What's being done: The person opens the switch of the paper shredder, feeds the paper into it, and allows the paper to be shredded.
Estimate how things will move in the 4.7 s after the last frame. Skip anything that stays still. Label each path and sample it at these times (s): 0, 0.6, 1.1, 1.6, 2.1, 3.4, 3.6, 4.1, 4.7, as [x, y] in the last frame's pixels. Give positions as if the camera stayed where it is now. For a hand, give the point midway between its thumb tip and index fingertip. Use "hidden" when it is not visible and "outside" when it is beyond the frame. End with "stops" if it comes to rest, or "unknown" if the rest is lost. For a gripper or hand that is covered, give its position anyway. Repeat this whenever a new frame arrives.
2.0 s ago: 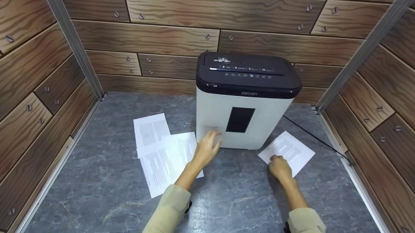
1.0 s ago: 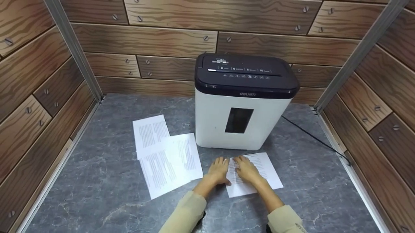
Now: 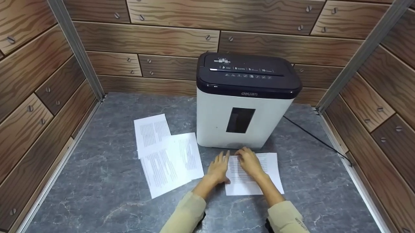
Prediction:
printed paper sheet: [254, 173] [240, 163] [239, 146] [239, 147] [240, 142] [265, 77] [265, 76] [262, 74] [255, 78]
left hand: [235, 168] [224, 144] [223, 142] [222, 142] [224, 138] [234, 79] stops
right hand: [242, 158] [258, 146] [265, 143] [265, 146] [269, 140] [294, 81] [293, 79] [289, 81] [284, 84]

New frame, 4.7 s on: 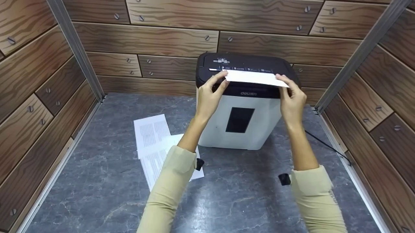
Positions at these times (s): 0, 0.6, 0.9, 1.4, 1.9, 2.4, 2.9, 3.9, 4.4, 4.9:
printed paper sheet: [254, 78] [250, 67] [250, 67] [250, 67] hidden hidden hidden hidden hidden hidden
left hand: [233, 81] [227, 91] stops
right hand: [282, 84] [282, 95] [281, 95] [282, 95] [281, 96] stops

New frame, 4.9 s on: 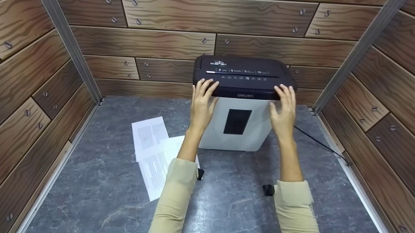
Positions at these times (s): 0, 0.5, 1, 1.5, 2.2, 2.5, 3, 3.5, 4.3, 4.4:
printed paper sheet: [158, 172] [158, 172] [161, 172] [162, 168] [163, 147] [173, 142] [186, 135] [206, 134] [230, 121] [233, 118]
left hand: [224, 94] [208, 119] [166, 163] [149, 166] [153, 146] [159, 140] [171, 136] [189, 134] [209, 117] [211, 114]
right hand: [277, 100] [232, 133] [188, 178] [191, 184] [196, 150] [203, 140] [218, 134] [235, 132] [260, 121] [262, 119]

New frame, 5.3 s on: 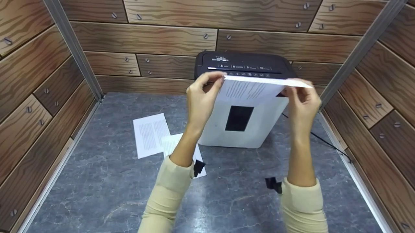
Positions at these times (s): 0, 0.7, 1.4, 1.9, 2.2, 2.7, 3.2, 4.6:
printed paper sheet: [256, 90] [260, 75] [260, 72] [261, 72] [258, 76] [262, 70] [257, 73] [248, 61]
left hand: [229, 82] [229, 71] [231, 70] [231, 67] [230, 67] [232, 67] [230, 70] [231, 87]
right hand: [291, 87] [289, 74] [286, 73] [287, 70] [285, 69] [283, 67] [285, 70] [275, 88]

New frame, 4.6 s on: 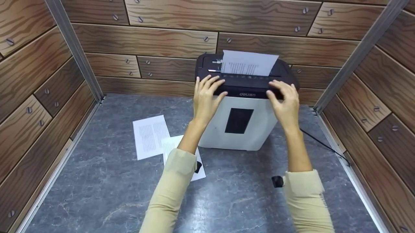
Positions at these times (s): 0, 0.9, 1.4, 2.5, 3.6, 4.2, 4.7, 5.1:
printed paper sheet: [173, 146] [173, 146] [173, 146] [173, 146] [173, 146] [173, 146] [182, 158] [182, 162]
left hand: [231, 89] [231, 91] [231, 91] [231, 91] [221, 97] [190, 131] [175, 149] [175, 150]

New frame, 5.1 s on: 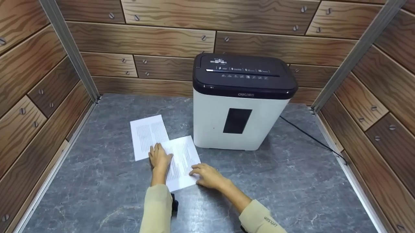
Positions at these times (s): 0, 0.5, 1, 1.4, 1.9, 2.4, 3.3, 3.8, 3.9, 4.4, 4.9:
printed paper sheet: [180, 162] [180, 162] [181, 162] [184, 168] [188, 155] [205, 143] [227, 135] [238, 119] [244, 114] [254, 94] [261, 75]
left hand: [173, 151] [175, 151] [177, 148] [176, 153] [181, 146] [188, 133] [209, 127] [218, 110] [221, 105] [228, 85] [229, 73]
right hand: [200, 179] [200, 180] [200, 175] [203, 154] [213, 144] [232, 135] [255, 132] [270, 117] [274, 112] [292, 91] [297, 77]

